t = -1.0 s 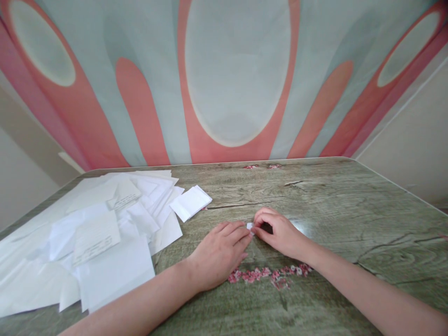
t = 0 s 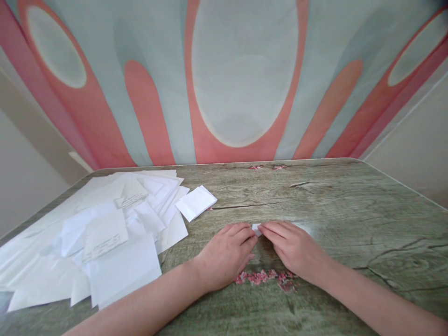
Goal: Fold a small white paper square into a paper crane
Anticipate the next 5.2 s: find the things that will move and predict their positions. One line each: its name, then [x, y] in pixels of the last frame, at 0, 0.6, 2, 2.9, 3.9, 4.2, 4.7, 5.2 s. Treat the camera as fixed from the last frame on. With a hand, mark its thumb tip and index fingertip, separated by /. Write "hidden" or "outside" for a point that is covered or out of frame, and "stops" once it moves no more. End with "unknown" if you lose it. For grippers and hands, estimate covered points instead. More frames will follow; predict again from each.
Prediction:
left hand: [255, 258]/[261, 240] [254, 258]/[261, 241] [258, 250]/[262, 242] [250, 243]/[248, 237] [246, 242]/[256, 239] [245, 245]/[260, 241] [236, 249]/[259, 248] [244, 245]/[262, 236]

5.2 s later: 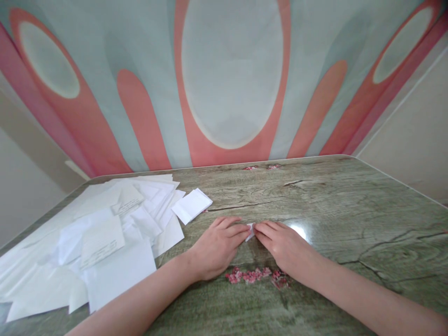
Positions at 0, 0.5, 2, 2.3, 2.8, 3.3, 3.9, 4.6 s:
small folded white paper: [251, 231] [250, 229] [255, 232] [256, 221] [256, 206] [256, 206] [257, 210] [257, 215]
left hand: [239, 245]/[257, 235] [247, 255]/[256, 237] [252, 251]/[255, 244] [259, 229]/[255, 224] [254, 213]/[254, 219] [255, 214]/[253, 227] [258, 218]/[256, 226] [251, 211]/[251, 221]
right hand: [264, 240]/[254, 236] [265, 242]/[253, 234] [255, 231]/[255, 225] [256, 220]/[259, 225] [255, 211]/[254, 215] [258, 207]/[258, 217] [258, 210]/[258, 218] [256, 213]/[260, 225]

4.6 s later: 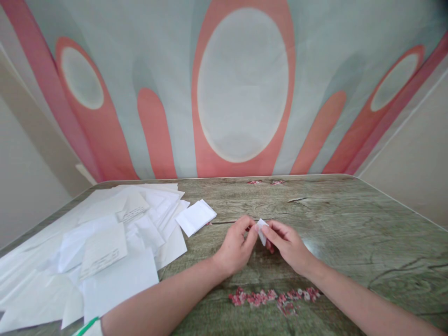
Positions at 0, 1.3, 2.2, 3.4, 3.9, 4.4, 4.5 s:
small folded white paper: [262, 231] [261, 229] [256, 235] [257, 224] stops
left hand: [258, 227]/[257, 237] [255, 227]/[255, 234] [256, 232]/[256, 232] [252, 223]/[256, 220] stops
right hand: [262, 229]/[265, 242] [264, 228]/[262, 231] [260, 232]/[260, 238] [263, 229]/[258, 218] stops

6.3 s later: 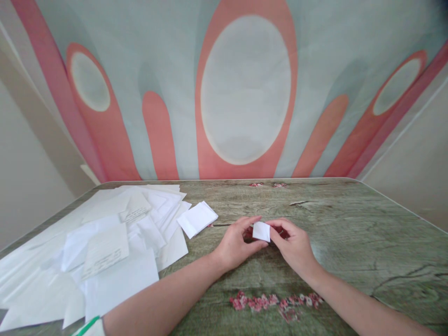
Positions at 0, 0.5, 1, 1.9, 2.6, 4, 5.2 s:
small folded white paper: [261, 231] [261, 231] [259, 231] [257, 239] stops
left hand: [267, 245]/[263, 219] [267, 244]/[266, 218] [256, 238]/[263, 217] [253, 240]/[257, 239] [253, 240]/[253, 237] [252, 237]/[256, 234] [258, 242]/[260, 235]
right hand: [269, 228]/[264, 226] [268, 229]/[265, 229] [266, 230]/[264, 229] [264, 236]/[261, 238] [263, 238]/[264, 245] [259, 235]/[256, 233] [264, 239]/[256, 235]

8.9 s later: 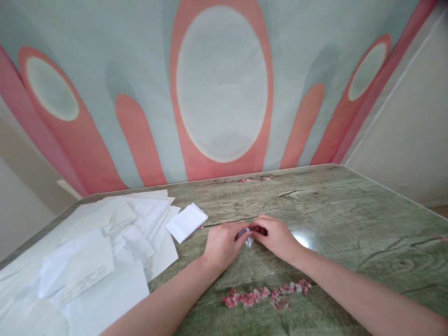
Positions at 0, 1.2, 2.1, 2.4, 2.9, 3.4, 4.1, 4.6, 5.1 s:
left hand: [250, 234]/[253, 227] [246, 235]/[252, 230] [247, 233]/[252, 230] [248, 234]/[253, 230] [249, 234]/[253, 231] [250, 234]/[251, 232] [249, 234]/[250, 232] [248, 237]/[247, 235] [246, 239]/[247, 236]

